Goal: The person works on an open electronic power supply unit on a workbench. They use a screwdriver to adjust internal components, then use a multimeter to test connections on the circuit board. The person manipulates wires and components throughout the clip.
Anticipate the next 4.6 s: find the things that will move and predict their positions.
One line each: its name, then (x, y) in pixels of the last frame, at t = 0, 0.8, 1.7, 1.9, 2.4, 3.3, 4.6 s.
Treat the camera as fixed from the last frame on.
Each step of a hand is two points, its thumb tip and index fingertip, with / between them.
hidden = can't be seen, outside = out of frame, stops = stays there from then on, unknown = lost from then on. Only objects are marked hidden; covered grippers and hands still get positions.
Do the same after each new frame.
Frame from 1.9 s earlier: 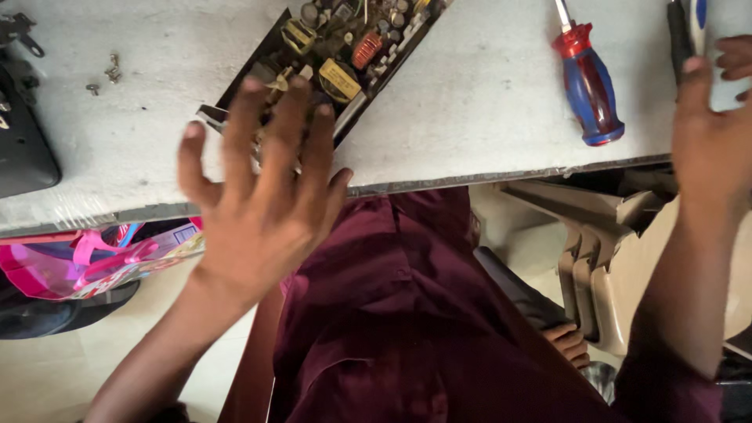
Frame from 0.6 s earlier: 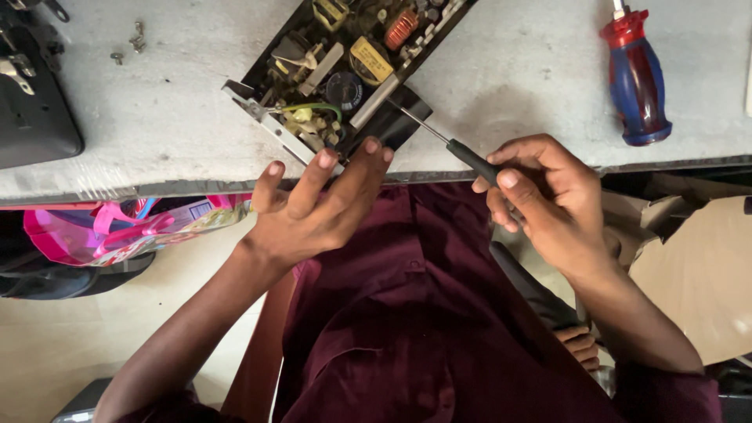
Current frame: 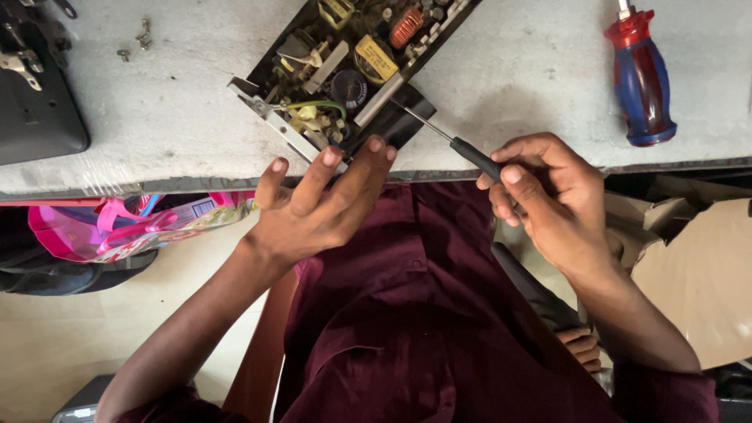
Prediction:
thin black-handled screwdriver: (470, 154) (468, 156) (470, 178) (465, 178) (459, 164) (468, 157) (478, 162)
left hand: (367, 180)/(382, 151) (366, 180)/(381, 152) (325, 142)/(321, 117) (335, 72)/(334, 15) (330, 83)/(330, 19) (322, 75)/(341, 28) (320, 56)/(320, 45)
right hand: (507, 171)/(500, 158) (504, 174)/(497, 161) (487, 162)/(449, 154) (480, 166)/(443, 165) (461, 174)/(450, 152) (465, 176)/(441, 153) (494, 189)/(487, 154)

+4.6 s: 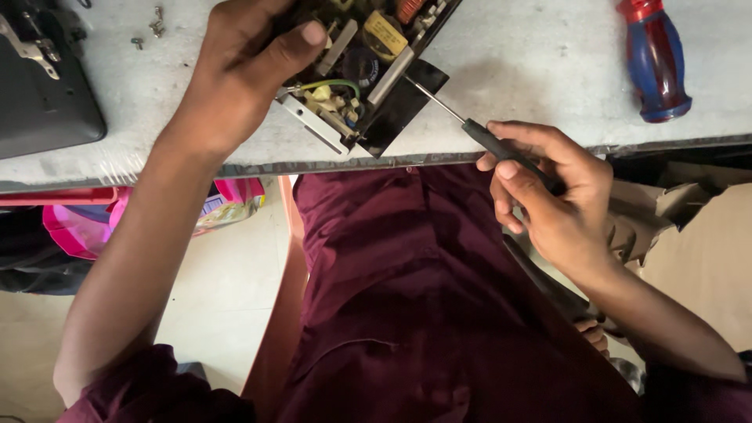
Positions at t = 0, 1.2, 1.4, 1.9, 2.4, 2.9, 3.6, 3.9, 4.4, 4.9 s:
open power supply unit: (364, 45) (368, 45) (369, 46) (370, 53) (373, 58) (371, 58) (367, 56) (363, 55) (358, 43) (336, 44)
thin black-handled screwdriver: (486, 140) (471, 152) (470, 150) (464, 163) (460, 168) (464, 170) (464, 155) (465, 160) (516, 148) (441, 159)
left hand: (326, 28)/(325, 19) (322, 41)/(324, 28) (330, 36)/(329, 28) (329, 48)/(338, 25) (328, 57)/(335, 41) (320, 38)/(327, 37) (323, 38)/(323, 45) (319, 36)/(320, 42) (276, 26)/(279, 24) (274, 125)/(277, 55)
right hand: (503, 167)/(496, 131) (491, 175)/(483, 144) (490, 175)/(482, 145) (485, 162)/(436, 165) (469, 200)/(462, 158) (461, 193)/(449, 147) (464, 177)/(429, 129) (478, 169)/(436, 117) (534, 168)/(524, 128) (440, 152)/(421, 118)

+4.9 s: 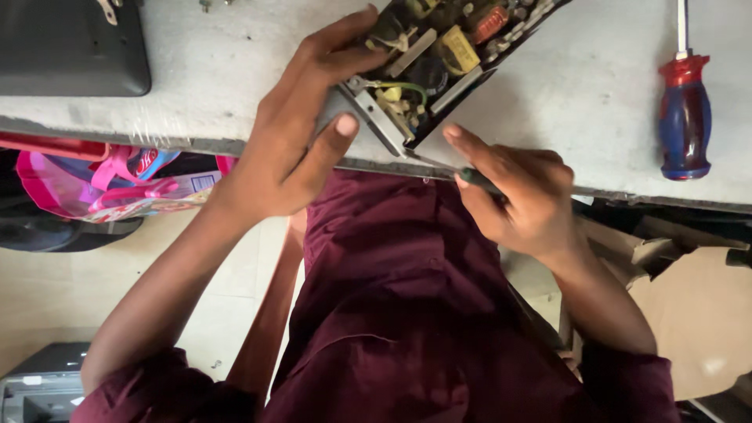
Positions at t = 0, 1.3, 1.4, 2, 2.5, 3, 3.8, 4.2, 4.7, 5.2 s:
open power supply unit: (437, 53) (434, 60) (440, 67) (439, 76) (441, 73) (446, 68) (448, 73) (445, 67) (436, 65) (430, 83)
thin black-handled screwdriver: (472, 177) (459, 168) (457, 168) (374, 100) (407, 167) (432, 216) (552, 383) (686, 189) (629, 218) (622, 229)
left hand: (354, 114)/(371, 48) (387, 150)/(319, 43) (362, 151)/(310, 37) (357, 163)/(305, 40) (364, 164)/(307, 47) (372, 170)/(309, 27) (368, 165)/(306, 38) (368, 163)/(297, 22) (336, 147)/outside (322, 139)/(291, 9)
right hand: (470, 170)/(464, 136) (442, 159)/(442, 152) (442, 146)/(447, 141) (380, 152)/(373, 83) (395, 161)/(393, 91) (427, 186)/(416, 164) (558, 334)/(583, 319) (622, 133)/(604, 127) (567, 178)/(559, 169) (562, 186)/(548, 173)

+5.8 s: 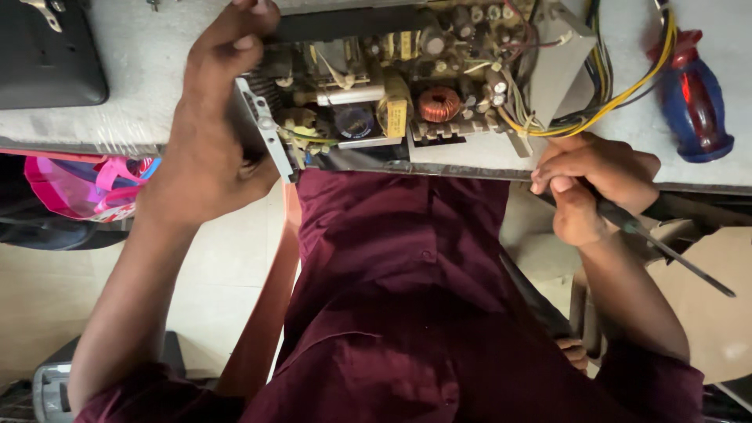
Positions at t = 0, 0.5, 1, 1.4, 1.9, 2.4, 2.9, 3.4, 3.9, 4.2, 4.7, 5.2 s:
open power supply unit: (409, 85) (409, 82) (417, 84) (415, 81) (413, 80) (414, 79) (412, 77) (413, 73) stops
thin black-handled screwdriver: (623, 220) (627, 208) (632, 205) (632, 201) (632, 201) (631, 201) (631, 201) (629, 204) (627, 206) stops
left hand: (297, 130)/(255, 48) (303, 139)/(255, 63) (302, 139)/(267, 73) (304, 143)/(260, 71) (305, 147)/(248, 66) (300, 150)/(248, 62) (298, 154)/(249, 58) (297, 156)/(244, 54) (297, 154)/(244, 54) (294, 154)/(243, 53) (294, 158)/(245, 52) (290, 156)/(244, 45)
right hand: (560, 166)/(548, 163) (565, 160)/(549, 154) (571, 156)/(559, 152) (573, 153)/(561, 149) (571, 153)/(559, 148) stops

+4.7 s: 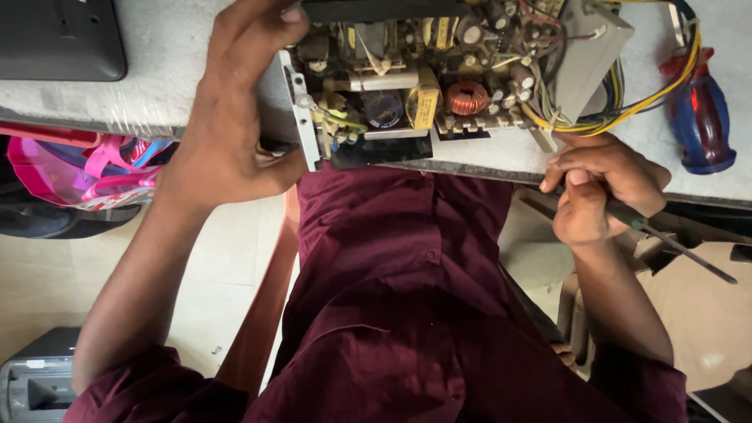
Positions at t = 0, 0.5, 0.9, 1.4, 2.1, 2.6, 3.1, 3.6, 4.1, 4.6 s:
left hand: (316, 147)/(289, 33) (312, 144)/(289, 26) (314, 143)/(290, 27) (312, 140)/(288, 24) (315, 131)/(275, 14) (311, 148)/(291, 28) (315, 142)/(292, 44) stops

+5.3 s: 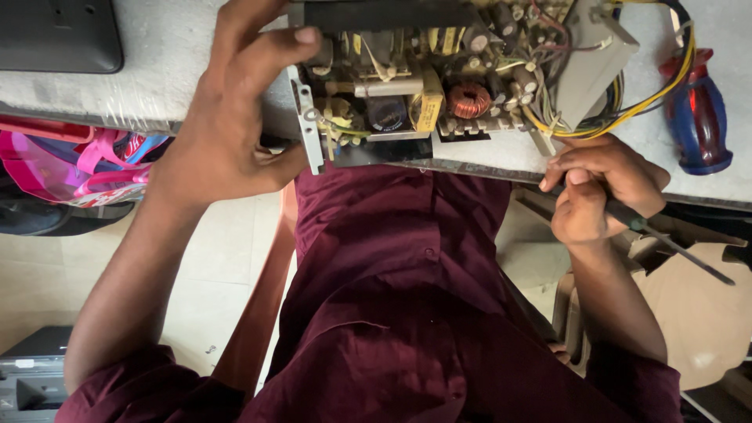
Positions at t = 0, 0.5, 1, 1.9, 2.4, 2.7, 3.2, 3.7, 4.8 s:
open power supply unit: (451, 76) (450, 81) (453, 77) (495, 112) (587, 159) (615, 165) (487, 118) (454, 72) (457, 86)
thin black-handled screwdriver: (629, 219) (623, 220) (622, 213) (634, 189) (741, 134) outside (658, 153) (647, 181) (630, 163)
left hand: (317, 142)/(301, 47) (323, 140)/(309, 68) (328, 144)/(310, 49) (376, 203)/(404, 132) (474, 233)/(531, 155) (488, 247)/(541, 161) (413, 226)/(420, 67) (325, 133)/(281, 9) (323, 117)/(300, 29)
right hand: (579, 164)/(565, 158) (576, 163)/(565, 158) (575, 159)/(562, 157) (591, 154)/(576, 155) (597, 137)/(589, 126) (606, 126)/(595, 122) (597, 141)/(580, 148) (639, 207)/(655, 177) (652, 201)/(699, 190)

